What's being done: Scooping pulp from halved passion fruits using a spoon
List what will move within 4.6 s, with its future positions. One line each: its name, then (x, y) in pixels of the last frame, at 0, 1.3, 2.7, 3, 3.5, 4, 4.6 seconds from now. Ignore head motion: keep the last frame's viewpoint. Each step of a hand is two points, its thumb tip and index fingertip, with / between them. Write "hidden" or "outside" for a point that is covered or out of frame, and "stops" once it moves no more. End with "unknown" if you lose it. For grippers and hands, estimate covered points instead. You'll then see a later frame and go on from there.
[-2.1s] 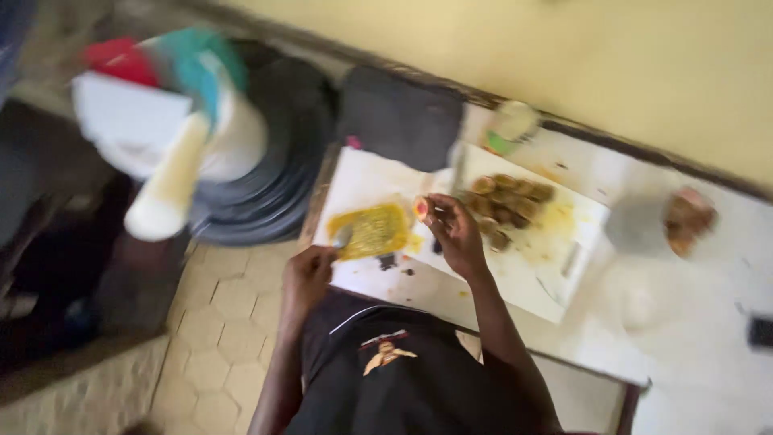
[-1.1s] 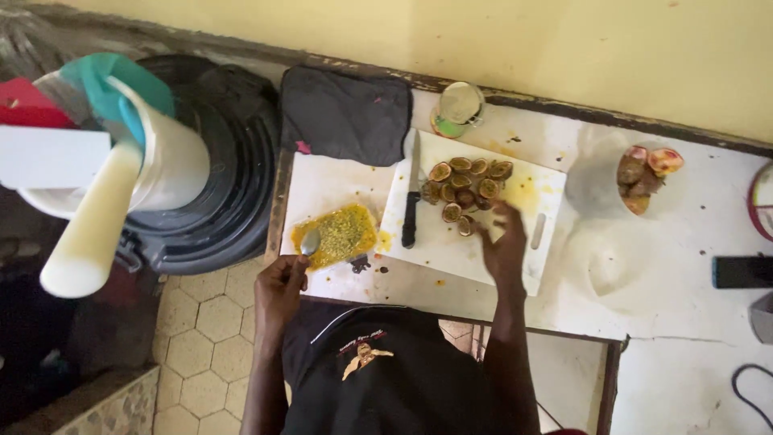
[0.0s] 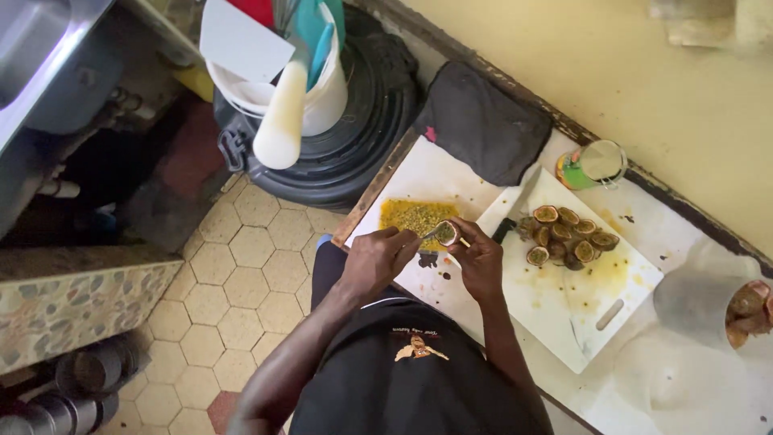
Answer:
metal spoon: (430, 234) (421, 235) (420, 230) (425, 235) (409, 232) (420, 240) (429, 231)
left hand: (418, 244)/(414, 245) (413, 251)/(402, 255) (414, 242)/(402, 248) (419, 242)/(410, 255) (408, 243)/(409, 251) (413, 244)/(405, 254) (425, 243)/(411, 249)
right hand: (446, 246)/(453, 217) (451, 244)/(443, 217) (440, 233)/(437, 211) (435, 237)/(436, 211) (445, 230)/(445, 208) (437, 237)/(438, 215) (439, 235)/(440, 213)

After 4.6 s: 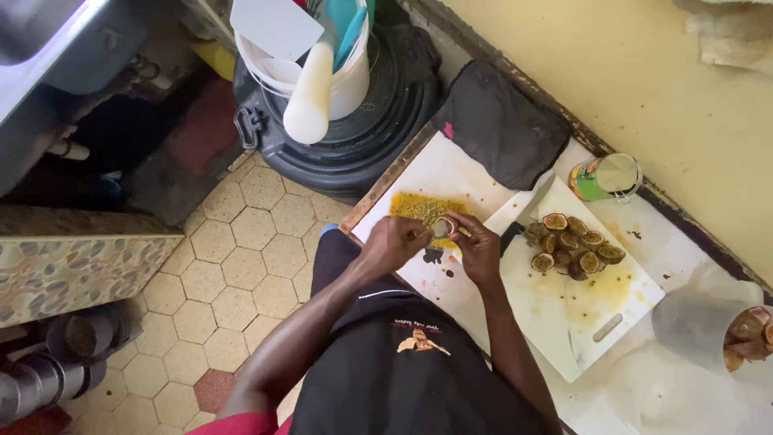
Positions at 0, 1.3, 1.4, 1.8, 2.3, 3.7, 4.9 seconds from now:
metal spoon: (437, 228) (398, 209) (399, 214) (405, 217) (409, 197) (415, 192) (407, 206)
translucent plastic jug of fruit shells: (715, 329) (715, 329) (715, 329) (715, 329) (715, 329) (587, 212) (532, 133)
pink-lined passion fruit half: hidden hidden hidden outside outside (636, 187) (546, 105)
passion fruit half: (448, 226) (451, 217) (461, 218) (578, 244) outside hidden hidden
left hand: (432, 240)/(417, 245) (388, 216)/(385, 227) (389, 220)/(385, 232) (395, 222)/(394, 234) (400, 204)/(397, 215) (405, 202)/(402, 218) (398, 212)/(397, 230)
right hand: (447, 233)/(449, 211) (448, 226)/(450, 205) (465, 226)/(467, 205) (583, 251)/(596, 233) outside (652, 233)/(666, 220) (566, 253)/(582, 257)

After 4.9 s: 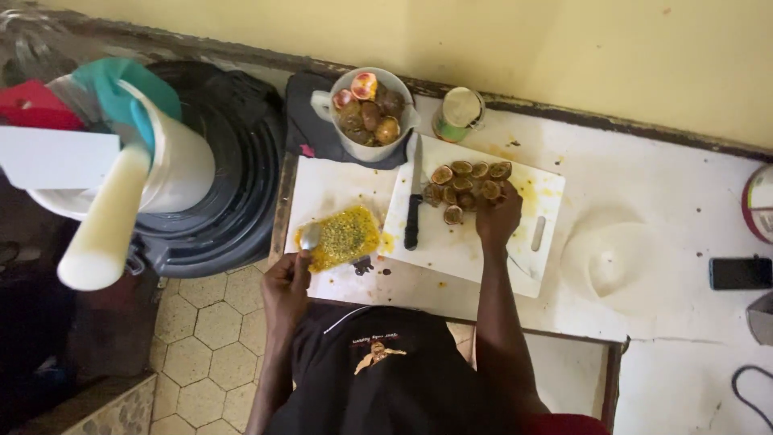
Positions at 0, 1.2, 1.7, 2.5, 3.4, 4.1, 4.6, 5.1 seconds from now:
metal spoon: (308, 240) (346, 254) (340, 250) (341, 251) (342, 246) (341, 245) (340, 243) (331, 247)
passion fruit half: (490, 190) (354, 245) (342, 240) (355, 238) (346, 238) (344, 238) (346, 238) (341, 229)
left hand: (301, 252)/(312, 267) (345, 267)/(337, 285) (340, 258)/(346, 269) (338, 258)/(343, 271) (340, 255)/(332, 275) (337, 254)/(328, 276) (338, 257)/(326, 275) (322, 249)/(321, 268)
right hand: (477, 189)/(491, 185) (362, 257)/(360, 230) (355, 249)/(350, 220) (354, 248)/(348, 228) (360, 237)/(352, 222) (361, 236)/(350, 220) (363, 233)/(353, 220) (353, 235)/(348, 211)

